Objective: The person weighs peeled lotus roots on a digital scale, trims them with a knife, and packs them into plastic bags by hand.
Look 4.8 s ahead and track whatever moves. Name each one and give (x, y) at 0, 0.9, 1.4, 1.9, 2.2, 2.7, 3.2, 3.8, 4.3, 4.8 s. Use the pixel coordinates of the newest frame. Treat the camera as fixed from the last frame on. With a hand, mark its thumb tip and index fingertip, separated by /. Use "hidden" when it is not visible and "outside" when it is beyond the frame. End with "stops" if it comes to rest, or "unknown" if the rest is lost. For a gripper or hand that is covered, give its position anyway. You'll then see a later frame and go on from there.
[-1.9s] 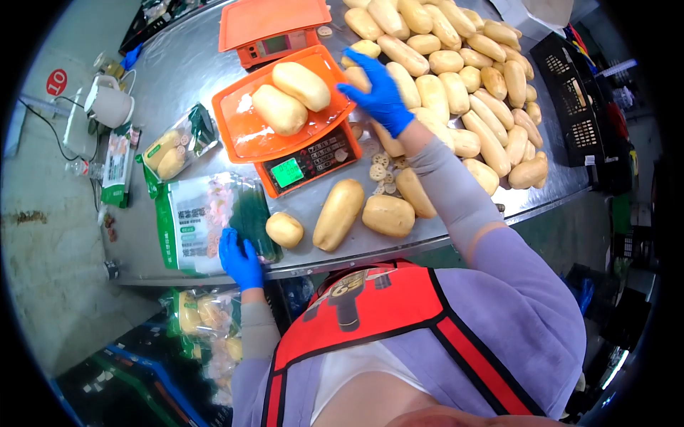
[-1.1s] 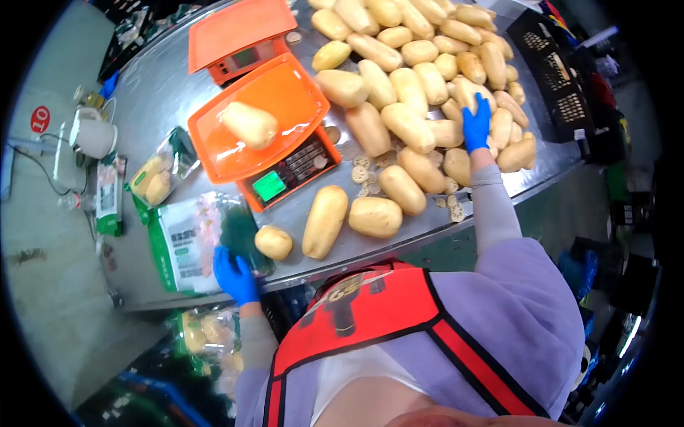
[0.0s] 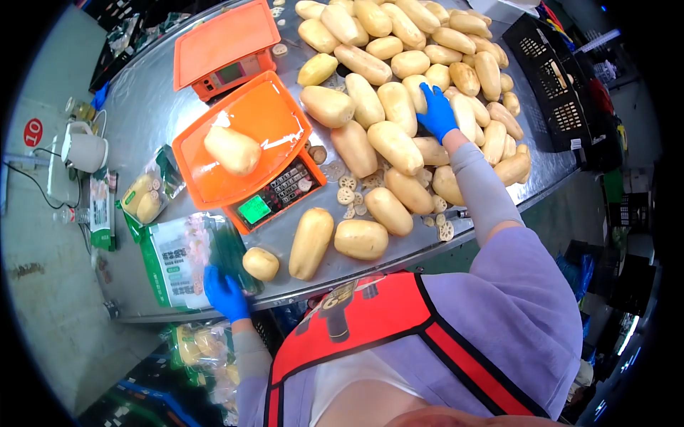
plump peeled lotus root: (232, 149) (232, 149) (232, 149) (232, 149) (232, 149) (232, 149) (232, 149) (224, 146) (197, 208) (217, 273)
long tapered pale lotus root: (364, 99) (383, 73) (298, 110) (255, 131) stops
oblong yellowish lotus root: (394, 147) (394, 147) (394, 147) (394, 147) (394, 147) (408, 141) (378, 137) stops
left hand: (226, 279)/(214, 270) (226, 278)/(213, 269) (226, 278)/(214, 270) (226, 279)/(213, 272) (225, 278)/(213, 270) (227, 279)/(214, 270) (224, 277)/(213, 269) (226, 278)/(215, 271) (212, 279)/(211, 281) (194, 285)/(195, 286)
right hand: (418, 111)/(423, 84) (395, 63)/(374, 54) (287, 106)/(284, 74) (273, 105)/(273, 87) (393, 163)/(406, 130) (427, 150)/(413, 146) (367, 148)/(382, 118) (233, 180)/(212, 144) (196, 195)/(185, 205) (222, 290)/(202, 265)

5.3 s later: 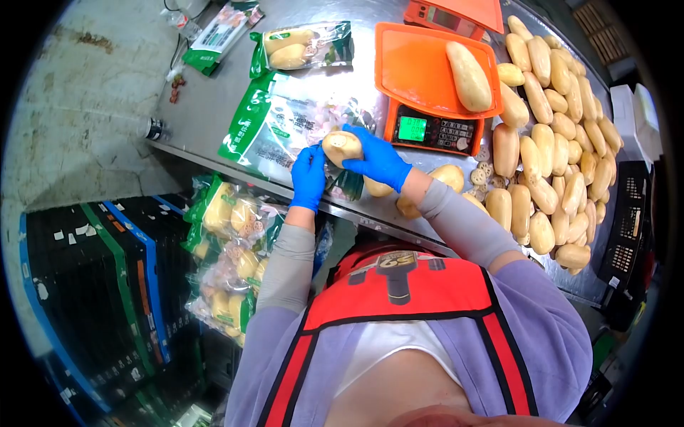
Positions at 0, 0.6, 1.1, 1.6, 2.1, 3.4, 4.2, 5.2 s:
plump peeled lotus root: (342, 147) (350, 137) (360, 140) (345, 147) (357, 138) (309, 118) (315, 108) (307, 102)
long tapered pale lotus root: (469, 76) (469, 76) (469, 76) (469, 76) (469, 76) (469, 76) (468, 75) (350, 141)
green and clear printed plastic bag: (296, 128) (293, 127) (292, 130) (300, 131) (306, 123) (312, 120) (315, 124) (297, 125)
left hand: (323, 151)/(324, 152) (321, 145)/(324, 147) (316, 139)/(317, 137) (331, 140)/(333, 136) (335, 131)/(334, 133) (273, 137)/(277, 141) (294, 136)/(300, 140) (331, 149)/(335, 156)
right hand: (346, 165)/(346, 129) (353, 151)/(358, 117) (374, 140)/(374, 122) (355, 132)/(343, 121) (362, 134)/(351, 135) (335, 117)/(314, 113) (463, 107)/(474, 85) (371, 162)/(365, 130)

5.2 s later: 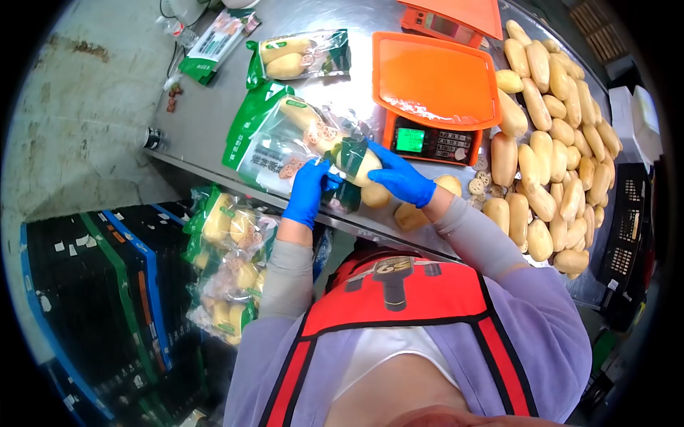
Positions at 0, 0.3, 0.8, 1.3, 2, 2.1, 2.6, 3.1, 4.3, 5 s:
plump peeled lotus root: (303, 114) (281, 116) (263, 129) (260, 135) hidden hidden hidden hidden hidden hidden
long tapered pale lotus root: (347, 154) (312, 149) (280, 149) (271, 159) (260, 30) (270, 30) (301, 23) stops
large long peeled lotus root: (512, 114) (512, 114) (512, 114) (512, 114) (512, 114) (512, 114) (509, 111) (527, 124) (457, 102) (460, 83)
green and clear printed plastic bag: (294, 139) (280, 141) (272, 155) (270, 156) (270, 29) (279, 29) (311, 23) stops
left hand: (328, 163)/(332, 169) (309, 166)/(315, 174) (312, 170)/(319, 175) (316, 172)/(321, 180) (304, 39)/(305, 39) (313, 38)/(311, 39) (330, 46)/(325, 42) (293, 144)/(286, 132) (451, 121)/(436, 79) (451, 111)/(456, 82)
right hand: (369, 176)/(363, 143) (334, 175)/(327, 144) (314, 159)/(312, 151) (310, 149)/(310, 149) (512, 182)/(514, 173) (525, 191)/(527, 183) (504, 127)/(525, 112) (549, 136)/(544, 134) (521, 158)/(504, 145) (563, 229)/(559, 218)

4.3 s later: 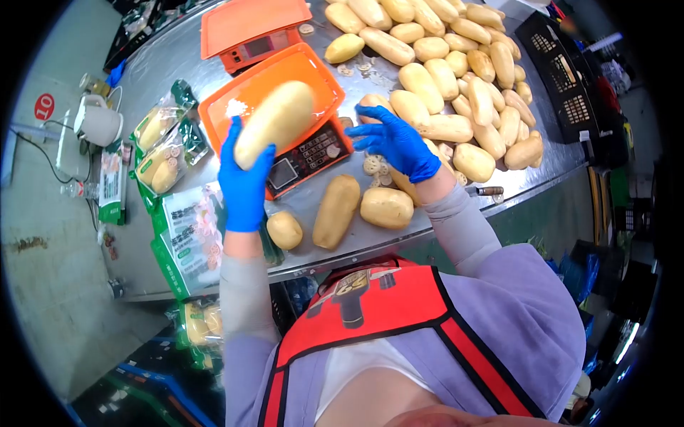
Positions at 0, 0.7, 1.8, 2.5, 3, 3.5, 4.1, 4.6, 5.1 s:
large long peeled lotus root: (275, 123) (277, 98) (277, 98) (285, 88) (236, 237) (230, 248) (212, 234) (195, 232) (192, 227)
green and clear printed plastic bag: (203, 230) (203, 230) (203, 230) (204, 243) (192, 248) (171, 259) (181, 254) (178, 245) (187, 255)
left hand: (271, 149)/(240, 123) (276, 135)/(261, 108) (246, 243)/(230, 232) (244, 248)/(238, 246) (223, 251)/(226, 257) (197, 251)/(197, 248) (234, 245)/(232, 247) (200, 273)/(198, 275) (206, 256)/(214, 256)
right hand: (375, 117)/(354, 117) (485, 137)/(475, 130) (298, 127)/(313, 93) (291, 114)/(305, 77) (253, 219)/(247, 225) (250, 255)/(238, 227) (236, 232)/(225, 224) (213, 241)/(197, 216) (222, 237)/(213, 229)

